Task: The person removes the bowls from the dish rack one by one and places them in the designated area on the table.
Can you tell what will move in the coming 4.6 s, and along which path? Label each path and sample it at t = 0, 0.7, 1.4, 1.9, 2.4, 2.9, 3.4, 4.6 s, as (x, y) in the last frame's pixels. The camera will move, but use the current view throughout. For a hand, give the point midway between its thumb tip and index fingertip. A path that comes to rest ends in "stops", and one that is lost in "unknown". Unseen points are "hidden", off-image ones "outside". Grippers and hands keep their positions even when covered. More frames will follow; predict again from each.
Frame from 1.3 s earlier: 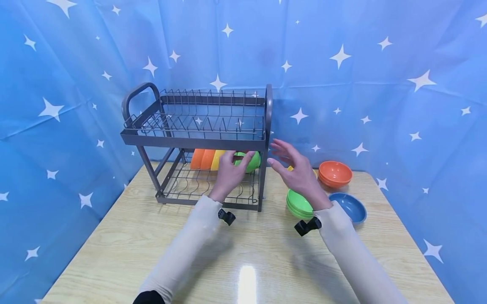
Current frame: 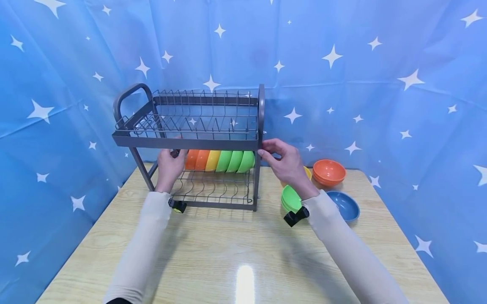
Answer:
orange bowl: (192, 160) (192, 160) (192, 160) (190, 160) (189, 157) (188, 153) (192, 152) (204, 161)
left hand: (190, 140) (196, 153) (196, 159) (193, 158) (190, 155) (188, 153) (191, 153) (202, 171)

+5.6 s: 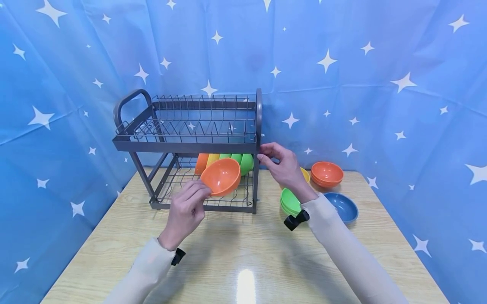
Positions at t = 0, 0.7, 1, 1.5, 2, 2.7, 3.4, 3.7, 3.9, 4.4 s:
orange bowl: (221, 177) (237, 186) (245, 191) (253, 197) (256, 205) (265, 197) (289, 180) (296, 171) (301, 167) (310, 160)
left hand: (213, 193) (227, 202) (232, 205) (242, 210) (244, 214) (251, 197) (248, 170) (254, 162) (257, 159) (264, 158)
right hand: (263, 153) (270, 164) (272, 185) (274, 215) (276, 224) (285, 216) (306, 200) (312, 189) (314, 183) (322, 174)

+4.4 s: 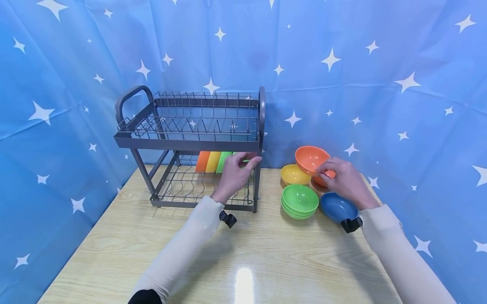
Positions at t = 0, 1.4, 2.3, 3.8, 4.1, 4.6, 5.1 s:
orange bowl: (313, 160) (328, 167) (325, 171) (330, 171) stops
left hand: (267, 157) (267, 158) (266, 159) (266, 158) (266, 158) (257, 155) (225, 143)
right hand: (324, 174) (339, 176) (337, 180) (298, 173) (286, 173) (274, 166) (265, 159)

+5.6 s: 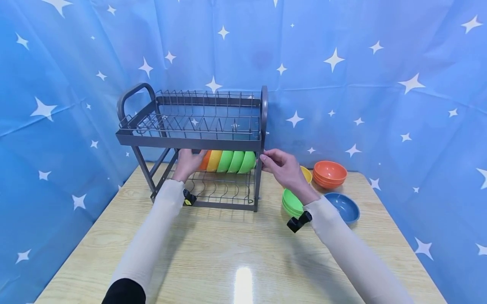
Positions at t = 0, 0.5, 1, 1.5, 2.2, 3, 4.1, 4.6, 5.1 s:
orange bowl: (205, 161) (205, 161) (206, 160) (204, 160) (202, 156) (209, 149) (218, 160) (222, 165) (226, 173)
left hand: (211, 142) (209, 153) (209, 155) (206, 156) (200, 148) (205, 148) (210, 168) (210, 178) (217, 187)

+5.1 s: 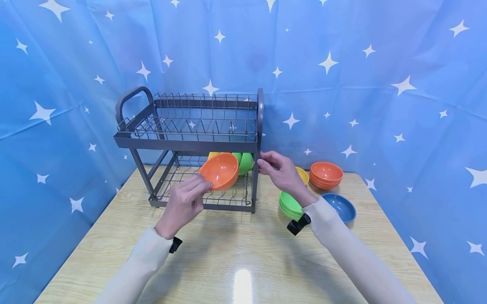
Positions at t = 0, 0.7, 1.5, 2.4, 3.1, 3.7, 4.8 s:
orange bowl: (220, 171) (233, 181) (255, 198) (263, 201) (279, 186) (293, 170) (322, 162)
left hand: (214, 188) (222, 199) (241, 211) (252, 210) (244, 175) (251, 160) (262, 157)
right hand: (263, 160) (273, 174) (273, 213) (280, 219) (294, 206) (306, 186) (331, 170)

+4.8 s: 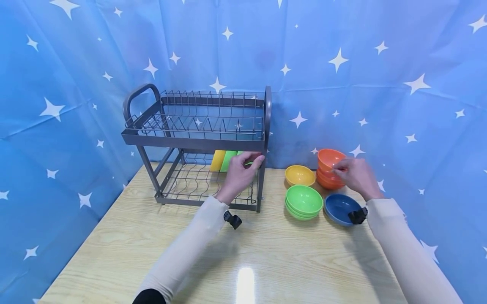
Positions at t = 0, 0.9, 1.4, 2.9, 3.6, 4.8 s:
left hand: (269, 156) (270, 156) (270, 157) (270, 156) (269, 156) (236, 142)
right hand: (339, 170) (341, 177) (340, 179) (325, 169) (306, 166) (275, 155)

